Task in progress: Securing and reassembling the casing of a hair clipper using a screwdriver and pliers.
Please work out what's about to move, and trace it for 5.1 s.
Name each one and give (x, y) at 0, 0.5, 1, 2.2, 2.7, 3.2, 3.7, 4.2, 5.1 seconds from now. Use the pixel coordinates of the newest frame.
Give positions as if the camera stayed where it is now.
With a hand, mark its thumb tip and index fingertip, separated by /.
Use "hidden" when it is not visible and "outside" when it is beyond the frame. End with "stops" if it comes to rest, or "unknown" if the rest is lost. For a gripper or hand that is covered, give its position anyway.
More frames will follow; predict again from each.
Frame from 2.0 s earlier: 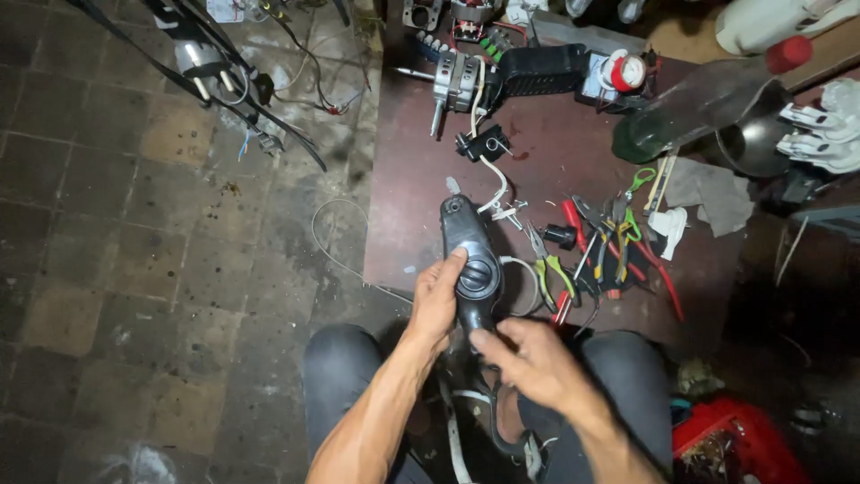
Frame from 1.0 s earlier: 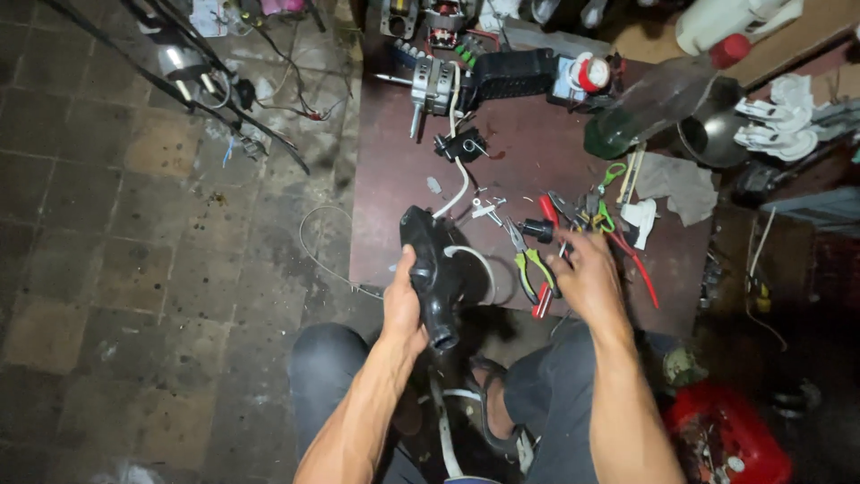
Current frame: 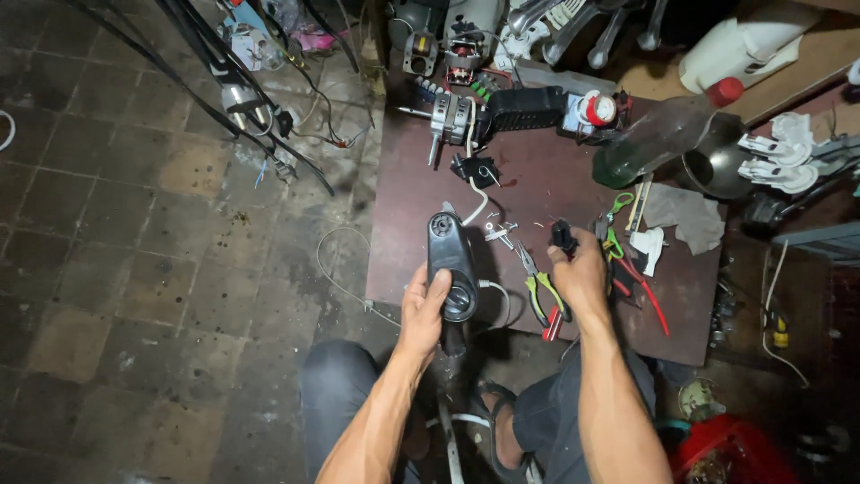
black plastic casing with white cord: (451, 272) (453, 270) (438, 282) (428, 274) (427, 273) (428, 273) (434, 276) stops
black plastic collar: (563, 239) (556, 241) (515, 326) (491, 337) (488, 339) (491, 347) (476, 351) (466, 346) (462, 345)
left hand: (448, 271)/(448, 258) (452, 269)/(445, 252) (411, 263)/(438, 276) (395, 259)/(442, 259) (395, 259)/(443, 260) (398, 258)/(437, 265) (403, 262)/(447, 271) stops
right hand: (552, 249)/(572, 232) (539, 251)/(550, 230) (528, 341)/(526, 319) (495, 350)/(503, 358) (484, 358)/(504, 336) (502, 356)/(495, 312) (485, 349)/(485, 334) (488, 366)/(482, 349) (479, 359)/(481, 342)

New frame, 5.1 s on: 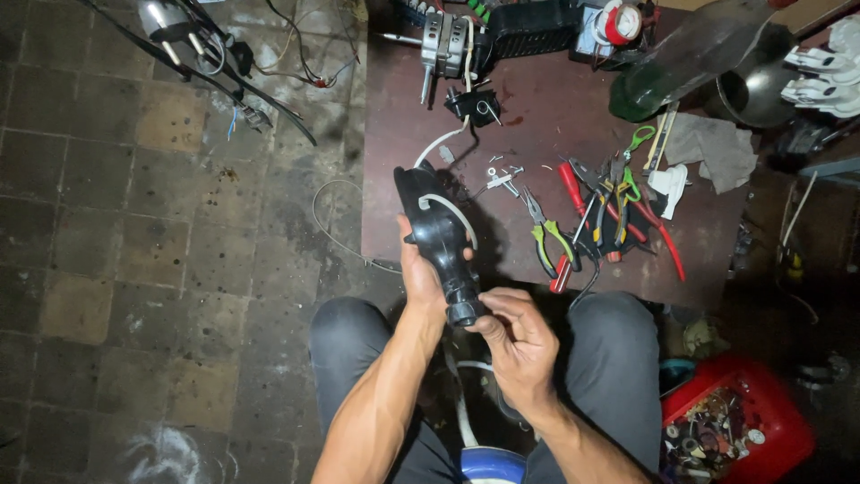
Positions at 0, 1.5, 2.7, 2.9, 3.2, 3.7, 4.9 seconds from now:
black plastic collar: (462, 308) (474, 299) (458, 269) (462, 266) (460, 268) (466, 266) (477, 293)
left hand: (400, 214)/(452, 222) (400, 216)/(449, 217) (422, 223)/(457, 210) (426, 225)/(460, 215) (423, 230)/(458, 223) (415, 228)/(451, 227) (413, 217)/(452, 221)
right hand: (482, 322)/(484, 302) (455, 321)/(495, 286) (452, 293)/(485, 260) (459, 290)/(489, 258) (459, 290)/(485, 259) (465, 290)/(492, 259) (439, 298)/(479, 245)

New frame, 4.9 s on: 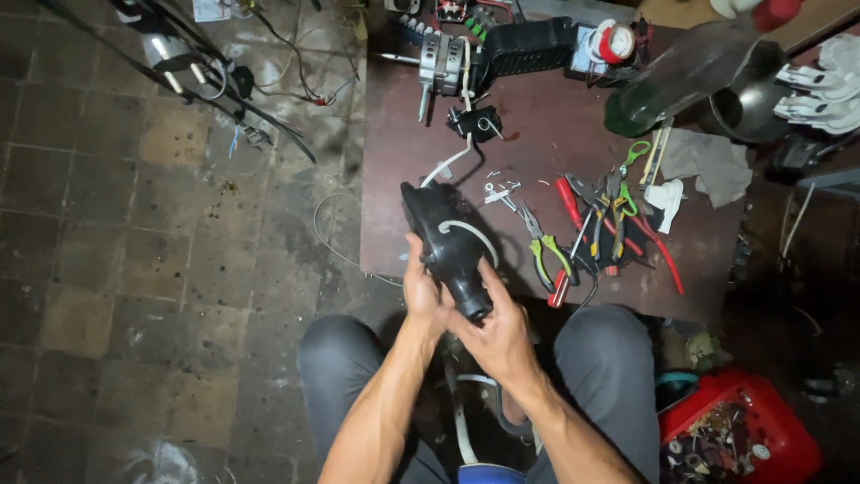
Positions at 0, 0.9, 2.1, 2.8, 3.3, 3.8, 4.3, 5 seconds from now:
black plastic casing with white cord: (445, 242) (434, 249) (417, 235) stops
black plastic collar: (476, 308) (463, 313) (430, 306) (423, 312) stops
screwdriver with translucent red handle: (566, 274) (566, 274) (566, 274) (566, 274) (566, 274) (566, 274) (565, 276) (627, 268)
left hand: (412, 232)/(450, 235) (470, 255)/(436, 232) (391, 262)/(434, 227) (377, 261)/(434, 225) (378, 263)/(434, 224) (383, 267)/(432, 222) (385, 265)/(430, 225) (383, 261)/(440, 225)
right hand: (437, 313)/(477, 260) (451, 296)/(466, 270) (497, 177)/(500, 173) (432, 278)/(423, 275) (422, 277)/(413, 282) (475, 256)/(471, 254) (540, 300)/(574, 290) (633, 289)/(638, 282)

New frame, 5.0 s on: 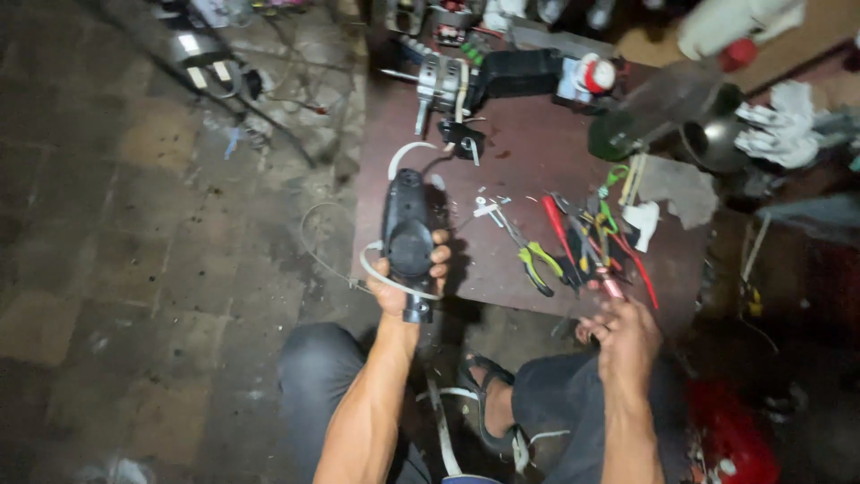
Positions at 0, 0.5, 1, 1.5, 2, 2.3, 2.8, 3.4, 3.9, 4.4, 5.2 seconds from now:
black plastic casing with white cord: (408, 238) (420, 237) (427, 239) (428, 238) (427, 238) (427, 237) (423, 238) (420, 243) (426, 246) stops
screwdriver with translucent red handle: (607, 282) (535, 231) (444, 256) (428, 251) (438, 239) (427, 231) (436, 231) (487, 277) (480, 287) (467, 289) (479, 295)
left hand: (381, 264)/(436, 232) (388, 263)/(447, 229) (401, 269)/(458, 238) (399, 265)/(455, 232) (401, 268)/(450, 234) (405, 263)/(449, 228) (403, 262)/(444, 223) (413, 269)/(439, 244) (429, 272)/(439, 243) (429, 274)/(437, 242) (428, 270)/(446, 243)
right hand: (613, 302)/(617, 296) (567, 243)/(585, 201) (485, 285)/(523, 245) (461, 299)/(538, 263) (494, 294)/(530, 254) (486, 289)/(514, 261) (513, 299)/(517, 259) (503, 310)/(518, 294) (484, 318)/(500, 308) (484, 311)/(501, 308) (476, 339)/(493, 305)

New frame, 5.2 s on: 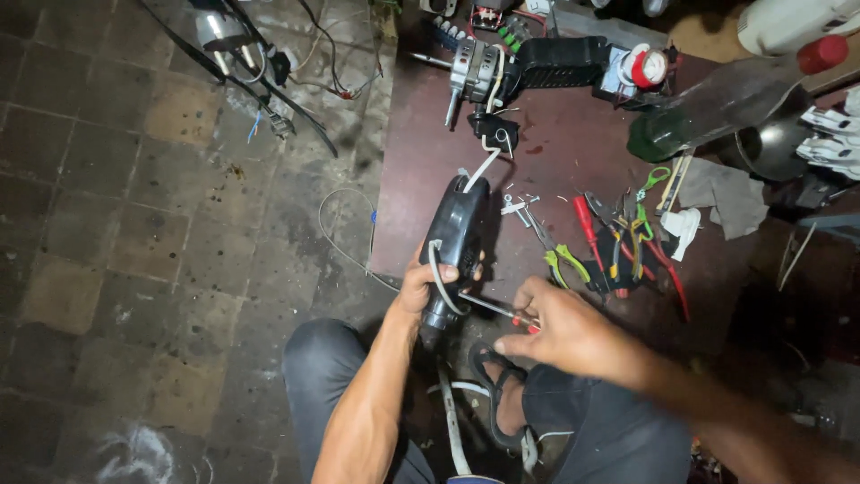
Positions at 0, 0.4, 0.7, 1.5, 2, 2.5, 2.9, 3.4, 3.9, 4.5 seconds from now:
black plastic casing with white cord: (456, 245) (456, 249) (456, 245) (460, 250) (457, 246) (439, 235) (437, 231) (441, 232) stops
black plastic collar: (437, 319) (436, 320) (438, 318) (443, 320) (447, 319) (450, 304) stops
screwdriver with translucent red handle: (519, 317) (496, 312) (494, 303) (482, 301) (481, 296) (550, 199) (552, 220) (495, 311) (510, 299) (502, 307)
left hand: (455, 274)/(475, 245) (460, 276)/(468, 239) (459, 267)/(465, 238) (461, 259)/(464, 233) (457, 254)/(459, 227) (422, 235)/(459, 226) (414, 232)/(458, 226) (418, 233)/(463, 227) (434, 234)/(472, 229) (434, 233)/(472, 229)
right hand: (501, 347)/(519, 312) (506, 315)/(521, 323) (508, 323)/(520, 326) (484, 306)/(500, 312) (485, 294)/(494, 302) (537, 200)/(541, 201) (526, 217)/(529, 217) (470, 294)/(465, 293) (477, 298)/(477, 293) (480, 301)/(479, 302)

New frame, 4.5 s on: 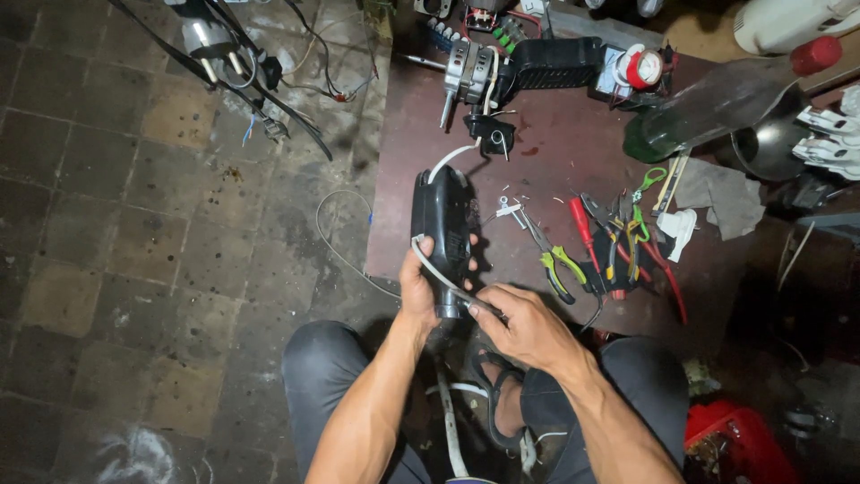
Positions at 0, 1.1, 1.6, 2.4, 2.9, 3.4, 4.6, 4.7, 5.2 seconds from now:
screwdriver with translucent red handle: (497, 313) (472, 311) (483, 305) (476, 309) (497, 300) (490, 304) stops
left hand: (429, 239)/(468, 234) (426, 239)/(466, 235) (429, 240)/(468, 238) (435, 238)/(470, 240) (427, 231)/(456, 235) (437, 236)/(440, 234) (452, 244)/(443, 232) stops
right hand: (475, 307)/(474, 308) (468, 309)/(471, 299) (466, 302)/(474, 294) (468, 313)/(471, 299) (506, 304)/(502, 305) (505, 308)/(504, 311) (490, 318)/(501, 318) (492, 315)/(502, 319) (488, 316)/(494, 310)

